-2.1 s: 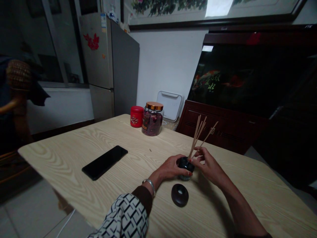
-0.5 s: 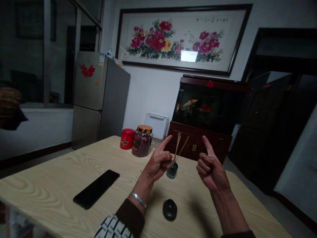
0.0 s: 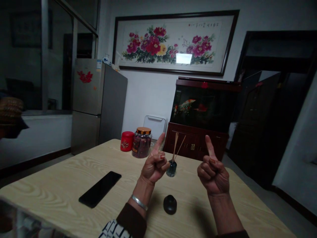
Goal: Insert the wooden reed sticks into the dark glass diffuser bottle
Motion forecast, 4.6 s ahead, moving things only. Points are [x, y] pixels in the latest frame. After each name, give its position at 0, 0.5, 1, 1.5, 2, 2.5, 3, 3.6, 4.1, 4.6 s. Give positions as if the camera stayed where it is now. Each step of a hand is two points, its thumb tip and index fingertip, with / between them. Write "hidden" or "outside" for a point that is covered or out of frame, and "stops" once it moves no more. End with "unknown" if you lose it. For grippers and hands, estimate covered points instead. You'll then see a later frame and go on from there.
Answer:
dark glass diffuser bottle: [171, 168] [171, 168] [171, 168] [170, 172] [165, 179] [165, 181] [165, 180] [164, 181] stops
round dark lid: [170, 204] [170, 204] [170, 204] [170, 204] [170, 204] [170, 204] [170, 202] [180, 167] [173, 170] [173, 171]
wooden reed stick: [180, 147] [180, 147] [180, 147] [180, 151] [178, 152] [188, 180] [195, 192] stops
wooden reed stick: [176, 146] [176, 146] [176, 146] [175, 149] [172, 150] [187, 179] [192, 195] stops
wooden reed stick: hidden hidden hidden [176, 150] [174, 151] [187, 179] [192, 193] hidden hidden hidden
wooden reed stick: hidden hidden hidden [176, 150] [174, 151] [187, 180] [192, 194] hidden hidden hidden
wooden reed stick: hidden hidden hidden [176, 150] [174, 151] [187, 180] [192, 195] hidden hidden hidden
wooden reed stick: hidden hidden hidden [176, 150] [173, 151] [186, 181] [191, 199] stops
left hand: [165, 157]/[164, 134] [164, 159]/[162, 139] [161, 179]/[163, 178] [165, 181]/[164, 173] [172, 192]/[171, 177] stops
right hand: [210, 161]/[208, 137] [209, 162]/[204, 143] [173, 170]/[178, 164] [169, 173]/[173, 166] [169, 163]/[168, 168] [196, 188]/[199, 191] [170, 204]/[172, 193] [178, 168]/[183, 162] [170, 174]/[175, 167] [171, 175]/[169, 167]

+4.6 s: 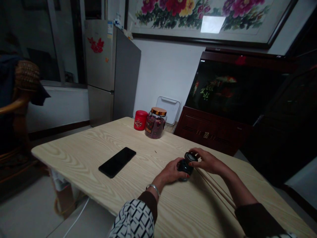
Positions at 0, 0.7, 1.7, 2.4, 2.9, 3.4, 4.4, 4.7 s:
left hand: [188, 178]/[188, 161] [188, 178]/[188, 162] [188, 178]/[188, 161] [188, 178]/[188, 161] [189, 177]/[188, 161] [188, 177]/[188, 161] [193, 116]/[189, 136] [189, 120]/[188, 141]
right hand: [191, 162]/[188, 153] [195, 163]/[184, 153] [199, 149]/[202, 141] [192, 164]/[195, 143] [191, 163]/[191, 148] [189, 162]/[189, 154] [256, 131]/[244, 155] [253, 132]/[243, 155]

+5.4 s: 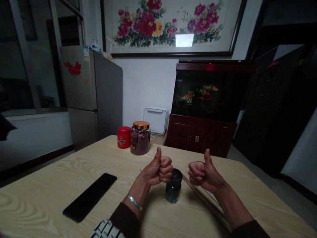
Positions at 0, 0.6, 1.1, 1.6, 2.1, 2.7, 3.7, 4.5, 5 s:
dark glass diffuser bottle: [173, 190] [172, 187] [171, 185] [171, 185] [171, 184] [171, 184] [171, 183] [173, 185] [172, 185]
round dark lid: [176, 176] [173, 174] [173, 174] [174, 174] [174, 175] [174, 174] [174, 174] [185, 165] [180, 169]
left hand: [160, 147]/[161, 166] [179, 198]/[179, 177] [177, 196]/[178, 182] [177, 197]/[179, 180] [177, 196]/[179, 180] [178, 193]/[178, 179] [176, 195]/[180, 179] [179, 198]/[176, 181] [179, 199]/[176, 180]
right hand: [205, 150]/[202, 174] [168, 175]/[174, 174] [170, 179]/[171, 173] [172, 179]/[172, 171] [175, 181]/[169, 168] [174, 188]/[166, 164] [173, 181]/[170, 167] [182, 166]/[184, 163] [176, 168]/[177, 167]

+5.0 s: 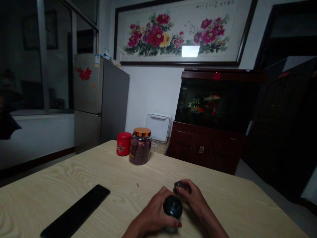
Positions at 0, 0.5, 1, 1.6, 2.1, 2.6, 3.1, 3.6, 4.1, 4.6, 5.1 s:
dark glass diffuser bottle: [172, 210] [171, 205] [168, 198] [168, 197] [170, 199] stops
round dark lid: [182, 187] [193, 215] [177, 235] [172, 237] stops
wooden reed stick: hidden [192, 195] [192, 195] [192, 195] [199, 204] [203, 181] [199, 169] [188, 173] [186, 172] stops
wooden reed stick: hidden hidden [201, 218] [201, 218] [201, 218] [201, 218] [201, 218] [201, 218] [201, 218] [193, 206] [203, 203]
left hand: [180, 230]/[177, 202] [178, 219]/[174, 196] [174, 208]/[172, 190] [174, 207]/[171, 188] [177, 211]/[173, 189] [177, 211]/[172, 189] [179, 215]/[175, 192] stops
right hand: [178, 187]/[178, 185] [193, 221]/[188, 207] outside/[173, 220] [196, 206]/[196, 207] [211, 213]/[209, 212] [206, 181]/[206, 180] [199, 171]/[199, 169] [186, 178]/[186, 178] [196, 197]/[197, 200] [201, 212]/[199, 212] [201, 186]/[202, 191]

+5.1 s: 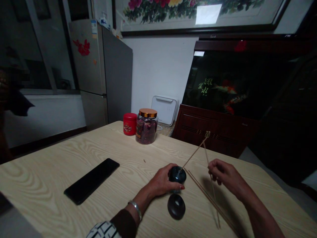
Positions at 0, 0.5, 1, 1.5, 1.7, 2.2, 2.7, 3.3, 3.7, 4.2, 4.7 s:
wooden reed stick: [212, 182] [219, 152] [200, 154] [199, 151] stops
wooden reed stick: [211, 200] [211, 200] [211, 200] [211, 200] [211, 200] [197, 184] [198, 186] [204, 179] [230, 154] [220, 151] [202, 153]
right hand: [208, 167]/[209, 171] [218, 152]/[219, 154] [197, 159]/[198, 160] [198, 174]/[198, 178] [207, 189]/[205, 189] [206, 189]/[204, 189] [207, 189]/[203, 189] [207, 180]/[208, 183] [233, 152]/[232, 154] [215, 153]/[215, 155] [197, 159]/[196, 161]

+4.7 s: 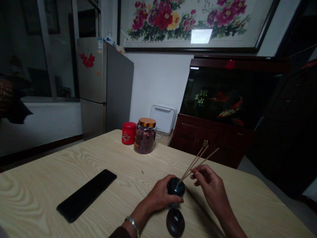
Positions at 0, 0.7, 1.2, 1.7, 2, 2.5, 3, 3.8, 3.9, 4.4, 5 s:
wooden reed stick: [205, 211] [205, 211] [195, 201] [200, 196] [219, 182] [216, 165] [201, 166] [198, 164] stops
wooden reed stick: [204, 212] [204, 212] [204, 212] [204, 212] [204, 212] [204, 212] [204, 212] [204, 212] [193, 201] [193, 202] [205, 187]
right hand: [195, 170]/[194, 172] [205, 206]/[202, 202] [204, 205]/[200, 203] [207, 199]/[205, 200] [224, 169]/[224, 172] [216, 164]/[217, 165] [199, 169]/[200, 171] [201, 200]/[201, 198] [200, 206]/[199, 202] [201, 204]/[197, 204] [205, 188]/[208, 192]

